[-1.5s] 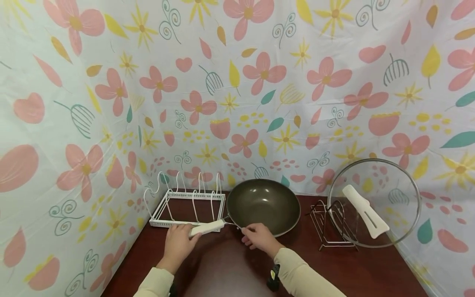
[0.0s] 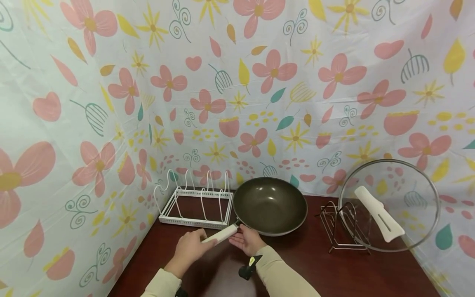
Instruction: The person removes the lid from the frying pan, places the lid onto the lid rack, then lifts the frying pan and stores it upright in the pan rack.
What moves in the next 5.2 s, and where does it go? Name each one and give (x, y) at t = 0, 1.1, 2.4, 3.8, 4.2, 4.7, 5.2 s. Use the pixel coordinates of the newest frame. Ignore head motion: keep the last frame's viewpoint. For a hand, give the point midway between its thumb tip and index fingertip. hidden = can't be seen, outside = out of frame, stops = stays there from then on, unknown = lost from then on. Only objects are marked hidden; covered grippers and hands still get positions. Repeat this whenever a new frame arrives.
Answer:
left hand: (219, 241) (219, 236) (248, 242) (271, 242) (273, 242) (276, 242) (275, 238)
right hand: (246, 226) (253, 233) (264, 237) (275, 237) (278, 238) (285, 238) (291, 239)

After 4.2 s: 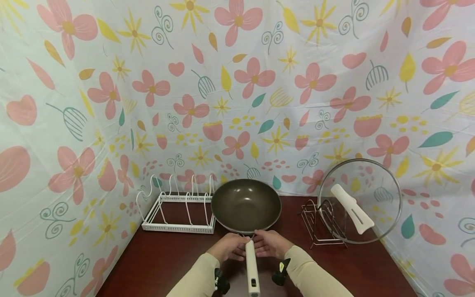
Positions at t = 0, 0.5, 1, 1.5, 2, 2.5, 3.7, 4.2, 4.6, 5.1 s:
white frying pan with dark interior: (246, 207) (246, 207) (246, 207) (246, 207) (246, 206) (246, 205) (243, 197) (243, 200) (243, 201) (245, 204)
left hand: (257, 241) (261, 241) (259, 237) (257, 236) (255, 237) (254, 235) (252, 229) (253, 232) (254, 234) (255, 236)
right hand: (262, 237) (269, 236) (275, 237) (278, 240) (280, 240) (282, 241) (281, 243) (282, 243) stops

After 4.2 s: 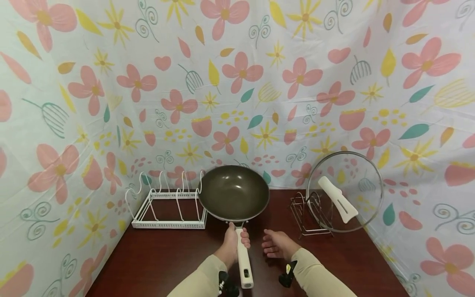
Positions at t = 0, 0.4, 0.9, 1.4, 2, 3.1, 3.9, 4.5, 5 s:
white frying pan with dark interior: (234, 195) (234, 196) (236, 199) (243, 195) (243, 181) (223, 150) (223, 148) (211, 147) (200, 147)
left hand: (244, 226) (245, 227) (246, 230) (252, 227) (251, 218) (240, 197) (236, 195) (227, 196) (216, 197)
right hand: (272, 236) (273, 236) (275, 237) (278, 237) (273, 235) (251, 240) (237, 245) (228, 247) (217, 247)

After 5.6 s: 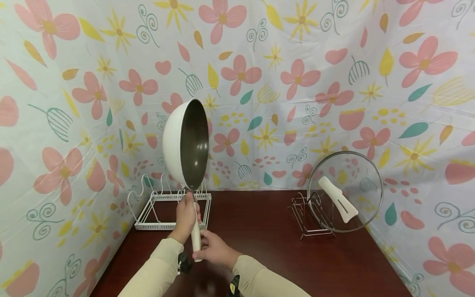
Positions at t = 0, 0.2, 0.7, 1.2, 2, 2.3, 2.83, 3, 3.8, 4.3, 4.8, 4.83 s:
white frying pan with dark interior: (186, 147) (182, 146) (174, 146) (169, 147) (163, 152) (162, 156) (164, 163) (165, 165) (168, 175) (169, 181) stops
left hand: (201, 197) (198, 196) (190, 196) (184, 195) (177, 198) (177, 201) (178, 208) (178, 210) (181, 220) (181, 224) stops
right hand: (201, 245) (198, 244) (190, 243) (184, 241) (178, 245) (177, 249) (178, 256) (178, 258) (179, 268) (180, 273) stops

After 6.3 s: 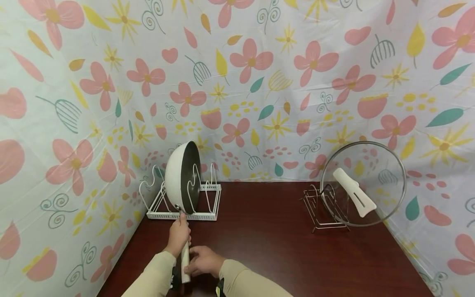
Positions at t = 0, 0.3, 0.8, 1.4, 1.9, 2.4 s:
right hand: (193, 263) (210, 241) (239, 223) (255, 226) (262, 230) (266, 229)

